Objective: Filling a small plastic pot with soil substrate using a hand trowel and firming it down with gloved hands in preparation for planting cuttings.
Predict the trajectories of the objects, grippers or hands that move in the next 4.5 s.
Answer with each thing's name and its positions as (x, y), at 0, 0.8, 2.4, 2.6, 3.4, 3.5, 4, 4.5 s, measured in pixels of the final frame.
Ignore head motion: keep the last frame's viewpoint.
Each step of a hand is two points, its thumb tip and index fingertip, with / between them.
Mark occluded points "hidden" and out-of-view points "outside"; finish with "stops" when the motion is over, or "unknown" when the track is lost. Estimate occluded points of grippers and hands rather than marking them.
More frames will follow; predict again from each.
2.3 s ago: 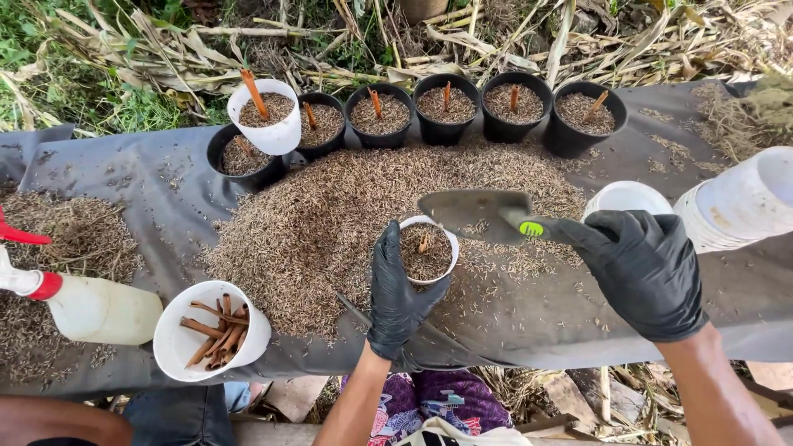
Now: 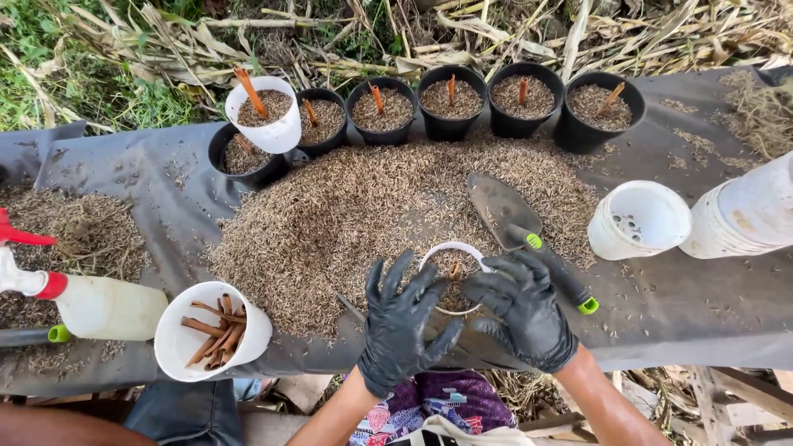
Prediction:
left hand: (463, 324)/(456, 278) (456, 320)/(446, 267) (438, 285)/(450, 242) (409, 303)/(435, 256) (455, 322)/(437, 269) (420, 321)/(396, 242) (458, 313)/(449, 260) (452, 306)/(431, 265)
right hand: (465, 325)/(461, 290) (465, 303)/(457, 268) (464, 320)/(463, 286) (496, 317)/(509, 241) (478, 298)/(502, 233) (483, 298)/(489, 247) (534, 286)/(525, 267) (489, 303)/(514, 227)

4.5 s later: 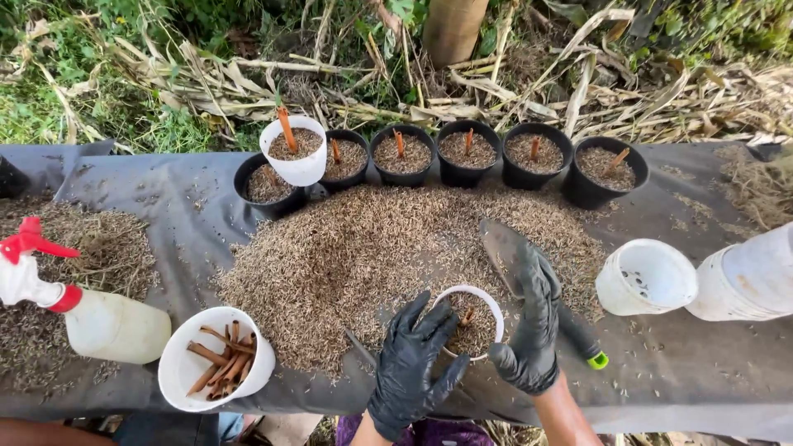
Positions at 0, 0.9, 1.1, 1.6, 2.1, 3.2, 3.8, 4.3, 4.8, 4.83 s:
left hand: (468, 351)/(453, 308) (465, 347)/(457, 335) (468, 355)/(460, 343) (438, 350)/(453, 305) (434, 378)/(462, 320) (478, 376)/(474, 317) (475, 362)/(472, 313) (428, 337)/(423, 276) (452, 339)/(474, 299) (464, 347)/(479, 305)
right hand: (512, 350)/(540, 277) (440, 347)/(439, 273) (469, 353)/(463, 292) (524, 323)/(492, 292) (477, 345)/(479, 307) (533, 336)/(504, 296) (485, 328)/(464, 316) (482, 333)/(480, 299) (477, 322)/(478, 293) (479, 324)/(478, 295)

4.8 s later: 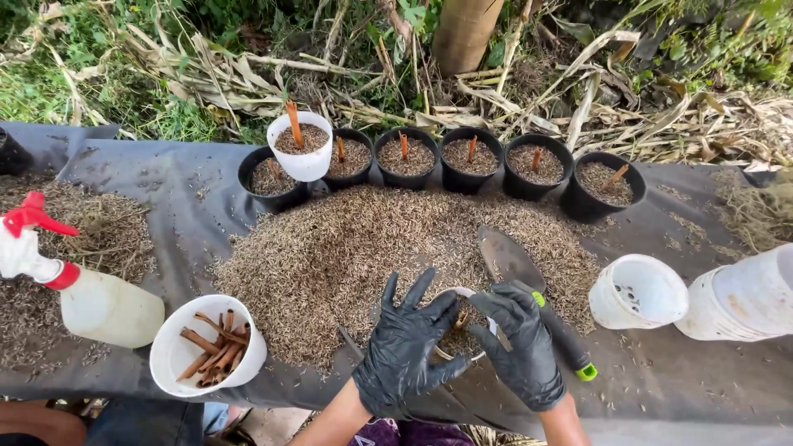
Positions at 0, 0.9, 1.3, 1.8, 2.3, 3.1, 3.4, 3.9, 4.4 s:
left hand: (455, 348)/(472, 309) (375, 336)/(391, 282) (450, 382)/(451, 338) (468, 364)/(449, 340) (470, 364)/(456, 357) (448, 367)/(450, 354) (451, 366)/(446, 344) (452, 362)/(424, 306) (462, 368)/(430, 299)
right hand: (471, 329)/(471, 299) (455, 357)/(469, 326) (475, 371)/(477, 340) (464, 378)/(472, 346) (479, 360)/(480, 344) (439, 222)/(439, 216) (442, 237)/(434, 232) (454, 292)/(447, 275) (458, 312)/(439, 293)

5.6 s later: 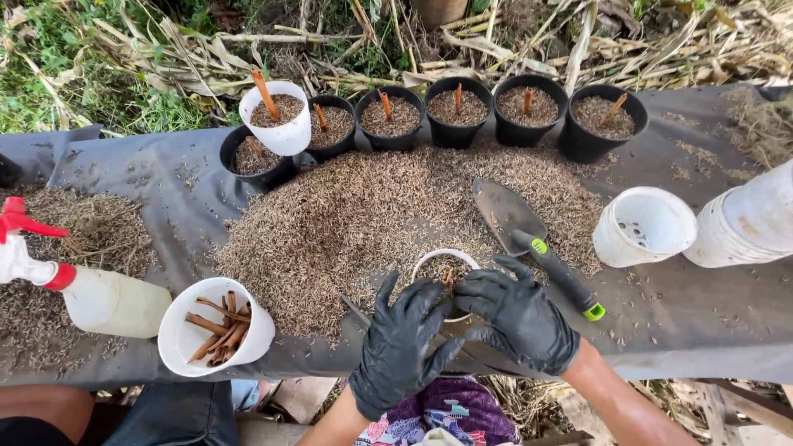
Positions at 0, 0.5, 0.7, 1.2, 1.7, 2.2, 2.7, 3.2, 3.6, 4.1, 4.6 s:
hand trowel with black and green handle: (533, 243) (533, 243) (533, 243) (533, 243) (531, 251) (549, 263) (474, 233) (552, 271) (546, 288) (547, 276) (569, 266)
left hand: (463, 341)/(463, 296) (432, 332)/(423, 273) (432, 309)/(441, 286) (423, 313)/(422, 273) (456, 327)/(437, 276) (463, 325)/(432, 269) (467, 330)/(417, 262) (473, 316)/(419, 256) (472, 309)/(414, 252) (482, 302)/(422, 236) (481, 322)/(440, 255)
right hand: (525, 290)/(495, 267) (465, 310)/(450, 295) (465, 319)/(453, 290) (461, 336)/(455, 293) (554, 284)/(549, 250) (592, 301)/(573, 265) (512, 260)/(495, 233) (612, 308)/(596, 272) (612, 313)/(594, 281) (640, 280)/(578, 273) (614, 311)/(615, 278)

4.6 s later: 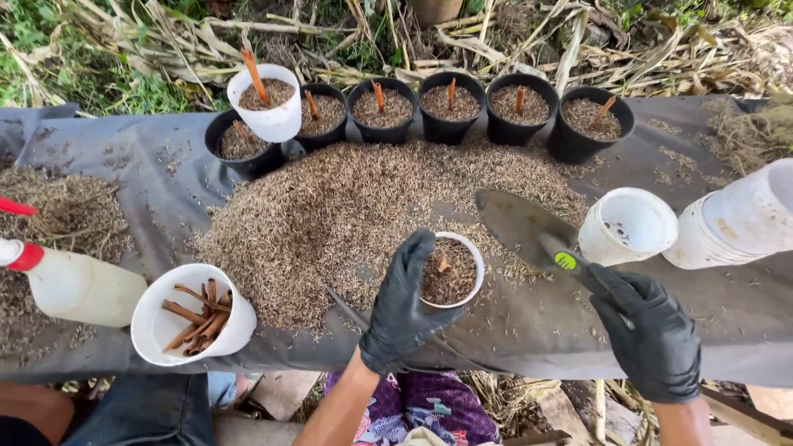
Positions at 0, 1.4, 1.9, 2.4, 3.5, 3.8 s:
hand trowel with black and green handle: (556, 253) (529, 245) stops
left hand: (467, 308)/(429, 238) (467, 330)/(451, 272) (459, 327)/(452, 275) (457, 321)/(455, 262) (399, 339)/(402, 249) (363, 310)/(396, 228)
right hand: (598, 300)/(600, 267) (458, 334)/(454, 298) (466, 304)/(513, 283) (456, 316)/(455, 283) (457, 320)/(453, 281) (455, 322)/(451, 266)

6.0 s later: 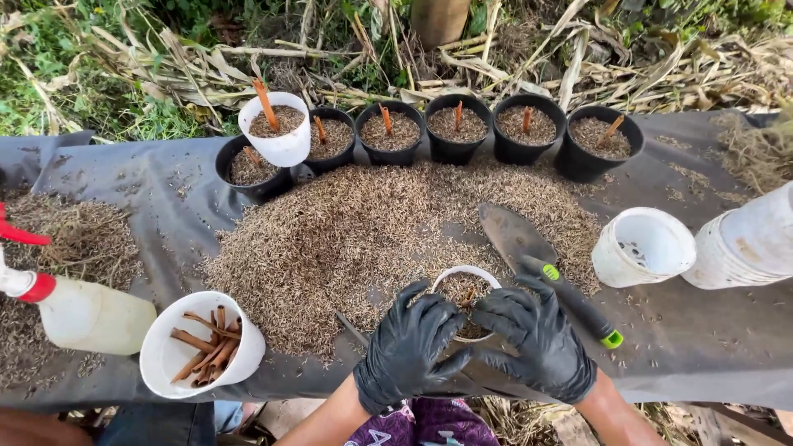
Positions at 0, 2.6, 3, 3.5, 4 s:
left hand: (478, 353)/(462, 308) (449, 359)/(432, 277) (424, 338)/(403, 264) (381, 292)/(434, 274) (476, 362)/(474, 311)
right hand: (475, 346)/(478, 310) (474, 337)/(467, 296) (473, 340)/(468, 292) (476, 331)/(470, 290) (509, 320)/(504, 312)

